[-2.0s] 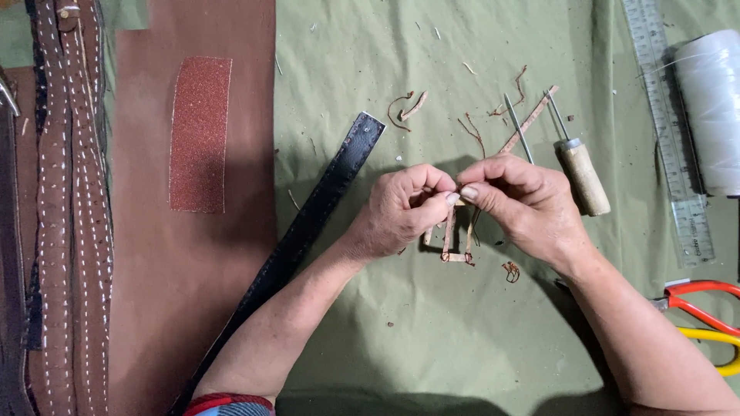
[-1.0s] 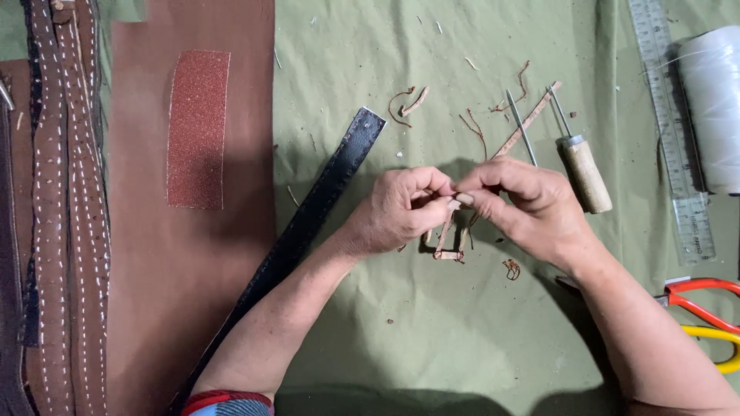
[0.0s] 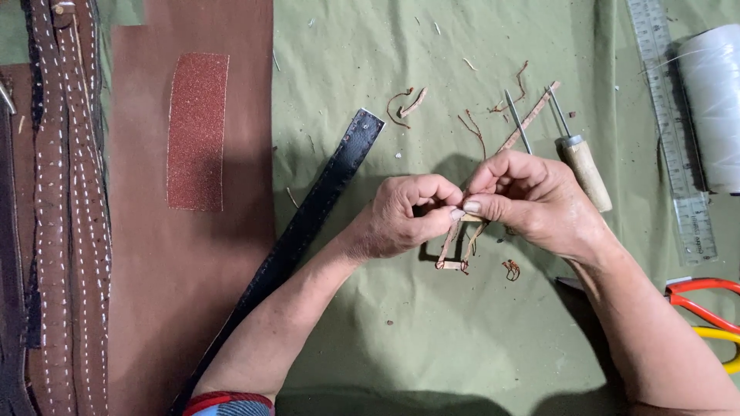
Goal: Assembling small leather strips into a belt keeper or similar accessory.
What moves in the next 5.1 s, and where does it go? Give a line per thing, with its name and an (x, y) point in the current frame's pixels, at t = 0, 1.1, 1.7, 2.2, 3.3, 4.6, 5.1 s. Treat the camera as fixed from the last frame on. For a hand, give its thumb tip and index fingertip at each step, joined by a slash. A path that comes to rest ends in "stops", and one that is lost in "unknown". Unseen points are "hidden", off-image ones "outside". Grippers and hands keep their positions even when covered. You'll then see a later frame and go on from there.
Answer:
small tan leather strip assembly tied with brown thread: (457, 237) (450, 230) stops
left hand: (454, 212)/(459, 209) (454, 198)/(457, 200) (455, 194)/(460, 197) (452, 190)/(457, 191) (450, 182)/(455, 184) (452, 187)/(459, 190) (450, 186)/(456, 191)
right hand: (467, 212)/(471, 190) (469, 194)/(466, 188) (468, 192)/(465, 177) (469, 185)/(468, 181) (465, 188)/(468, 171) (470, 188)/(477, 174) (465, 186)/(463, 187)

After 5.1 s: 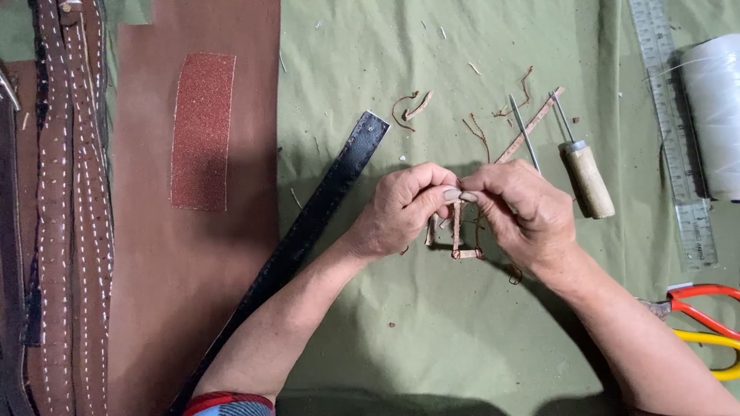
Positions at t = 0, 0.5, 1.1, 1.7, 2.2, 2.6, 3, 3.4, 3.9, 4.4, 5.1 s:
small tan leather strip assembly tied with brown thread: (456, 228) (453, 226) (461, 202) (462, 210) (455, 195) (461, 196) stops
left hand: (453, 189)/(458, 194) (449, 187)/(454, 193) (471, 219)/(459, 188) (484, 231)/(457, 183) (446, 193)/(450, 164) (456, 187)/(462, 174) (458, 189)/(463, 173) (452, 187)/(460, 183) (444, 182)/(450, 180) (453, 185)/(455, 176) (453, 184)/(456, 177)
right hand: (467, 189)/(466, 190) (471, 185)/(465, 185) (471, 183)/(471, 183) (470, 186)/(468, 191) (475, 183)/(472, 186) (474, 186)/(470, 191) (471, 189)/(467, 192) (470, 189)/(466, 194) (474, 184)/(469, 181) (469, 185)/(467, 183) (474, 182)/(480, 176)

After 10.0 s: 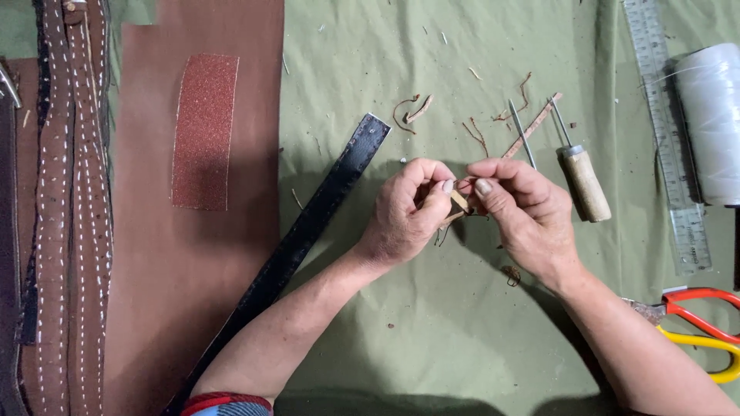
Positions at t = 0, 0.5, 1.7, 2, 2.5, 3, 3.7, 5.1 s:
right hand: (473, 185)/(470, 170) (481, 182)/(482, 178) (470, 192)/(474, 187) (480, 184)/(474, 178) (475, 186)/(477, 180) (471, 188)/(472, 180) (475, 189)/(480, 185) (466, 191)/(462, 189)

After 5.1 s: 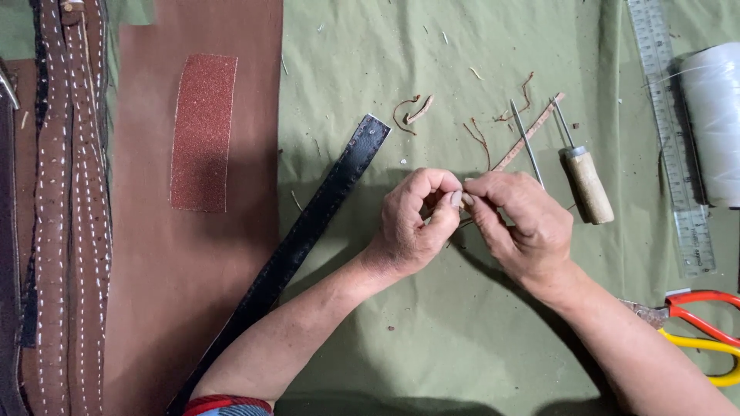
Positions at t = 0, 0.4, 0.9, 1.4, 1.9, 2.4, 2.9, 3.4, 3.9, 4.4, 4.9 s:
left hand: (451, 193)/(454, 190) (454, 194)/(457, 190) (452, 193)/(455, 190) (454, 192)/(457, 189) (456, 188)/(460, 182) (460, 193)/(462, 183) (457, 193)/(460, 189) (448, 190)/(450, 193) (446, 188)/(446, 191) (441, 186)/(442, 190) (440, 182)/(438, 191)
right hand: (466, 193)/(462, 191) (469, 195)/(479, 186) (477, 195)/(482, 188) (472, 194)/(472, 189) (472, 196)/(467, 196) (474, 190)/(471, 188) (477, 189)/(474, 190) (478, 178)/(476, 181) (479, 190)/(475, 175) (479, 199)/(473, 201) (472, 202)/(460, 203)

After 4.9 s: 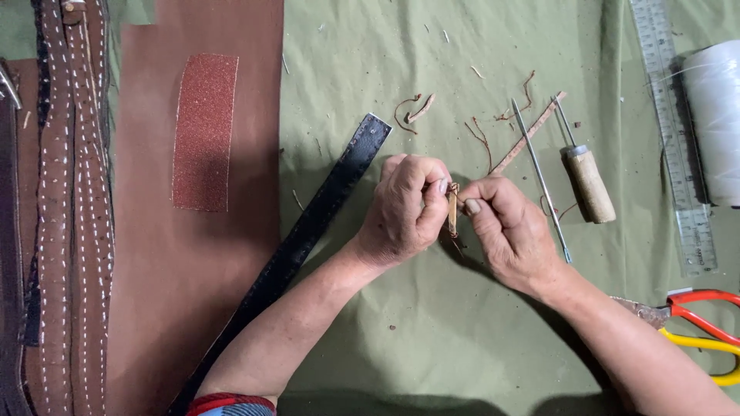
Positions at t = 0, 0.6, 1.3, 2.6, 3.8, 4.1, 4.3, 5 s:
left hand: (440, 179)/(438, 189) (436, 178)/(439, 183) (448, 187)/(447, 193) (443, 177)/(441, 185) (455, 185)/(459, 174) (453, 187)/(456, 178) stops
right hand: (471, 200)/(460, 201) (478, 199)/(462, 177) (481, 205)/(477, 207) (482, 198)/(469, 200) (477, 185)/(472, 182) (473, 190)/(476, 180) (466, 196)/(465, 189) (472, 192)/(471, 189)

